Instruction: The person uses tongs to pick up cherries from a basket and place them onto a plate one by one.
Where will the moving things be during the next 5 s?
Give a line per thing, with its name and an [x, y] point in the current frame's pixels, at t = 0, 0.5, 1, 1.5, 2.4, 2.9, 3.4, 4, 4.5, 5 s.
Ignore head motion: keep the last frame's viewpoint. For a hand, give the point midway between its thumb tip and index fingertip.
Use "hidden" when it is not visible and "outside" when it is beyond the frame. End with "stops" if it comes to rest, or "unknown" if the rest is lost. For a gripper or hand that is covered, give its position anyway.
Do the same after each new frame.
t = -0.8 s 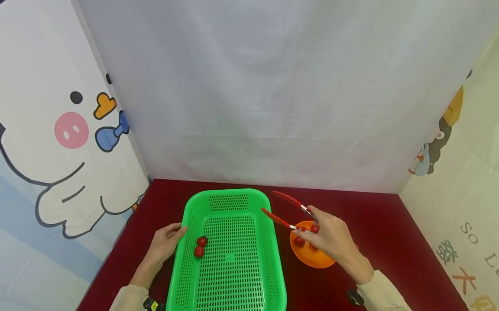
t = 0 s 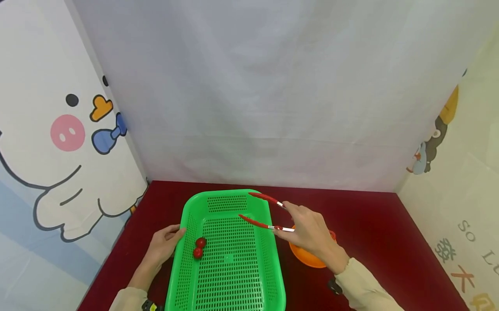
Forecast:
red and steel tongs: [281, 218] [269, 220] [261, 223] [252, 225] [238, 238] [229, 243] [225, 246] [225, 247] [230, 245] [240, 241]
bright red cherry: [197, 253] [197, 253] [197, 253] [197, 253] [197, 253] [197, 253] [197, 253] [197, 253] [200, 251] [207, 243]
right hand: [274, 215] [262, 217] [254, 219] [245, 224] [232, 239] [226, 244] [226, 249] [226, 250] [228, 248] [234, 241]

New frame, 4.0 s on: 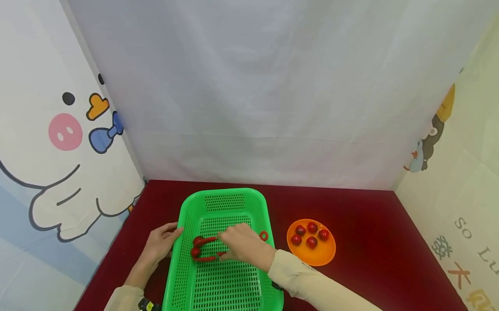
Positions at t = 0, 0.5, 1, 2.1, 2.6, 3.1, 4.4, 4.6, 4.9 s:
red and steel tongs: [223, 246] [228, 244] [238, 239] [256, 236] [265, 237] [276, 237] [310, 241] [313, 243] [320, 248]
bright red cherry: [195, 252] [198, 250] [205, 242] [219, 230] [228, 226] [239, 222] [274, 216] [278, 219] [284, 224]
right hand: [224, 249] [226, 247] [232, 239] [248, 234] [258, 235] [270, 234] [301, 238] [306, 240] [311, 244]

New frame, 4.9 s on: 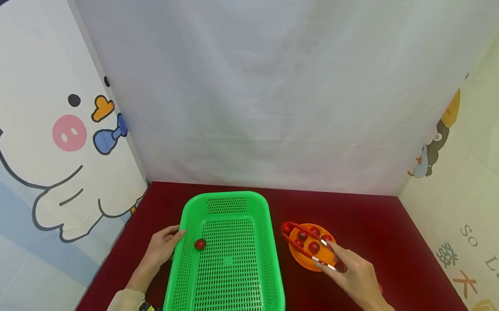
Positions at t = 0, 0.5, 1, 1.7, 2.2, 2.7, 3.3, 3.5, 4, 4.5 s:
red and steel tongs: [322, 253] [329, 259] [335, 266] [340, 270] [342, 270] [340, 270] [336, 260] [333, 255] [323, 247] [315, 242]
bright red cherry: [286, 228] [294, 235] [300, 245] [306, 251] [312, 256] stops
right hand: [313, 249] [322, 255] [326, 262] [330, 265] [331, 266] [330, 265] [326, 254] [325, 250] [315, 242] [307, 237]

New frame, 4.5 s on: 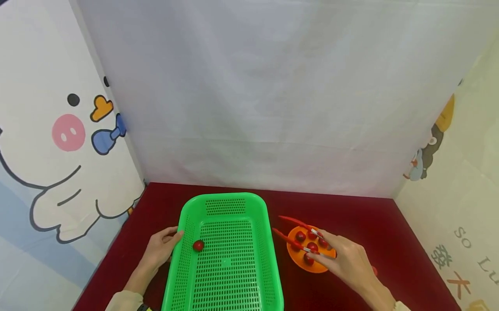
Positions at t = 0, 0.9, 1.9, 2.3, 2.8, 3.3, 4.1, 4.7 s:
red and steel tongs: [313, 243] [294, 237] [272, 235] [265, 235] [255, 236] [245, 237] [233, 241] [226, 242]
right hand: [305, 239] [287, 234] [266, 232] [258, 233] [248, 233] [240, 235] [228, 240] [226, 244]

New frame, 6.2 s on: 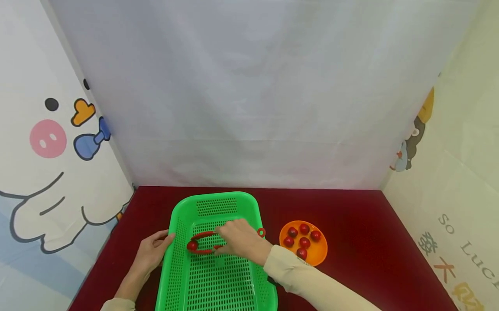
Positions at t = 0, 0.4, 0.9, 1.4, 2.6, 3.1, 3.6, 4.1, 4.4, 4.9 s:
red and steel tongs: [220, 241] [225, 241] [234, 243] [242, 242] [261, 241] [273, 238] [287, 236] [300, 238] [307, 241] [318, 248]
dark red cherry: [192, 246] [196, 245] [203, 246] [210, 241] [225, 231] [237, 224] [252, 219] [265, 218] [273, 220] [285, 226]
right hand: [218, 241] [223, 242] [230, 244] [236, 240] [254, 238] [266, 235] [279, 235] [292, 236] [300, 238] [311, 244]

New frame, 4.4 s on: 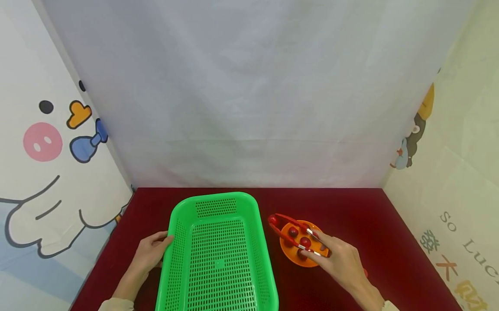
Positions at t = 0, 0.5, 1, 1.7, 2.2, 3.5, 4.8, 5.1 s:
red and steel tongs: [307, 241] [319, 248] [330, 255] [344, 265] [348, 268] [353, 267] [367, 250] [369, 250]
dark red cherry: [273, 220] [285, 226] [296, 233] [312, 243] [315, 247] stops
right hand: [300, 238] [312, 244] [322, 250] [334, 260] [337, 263] [343, 261] [358, 246] [359, 246]

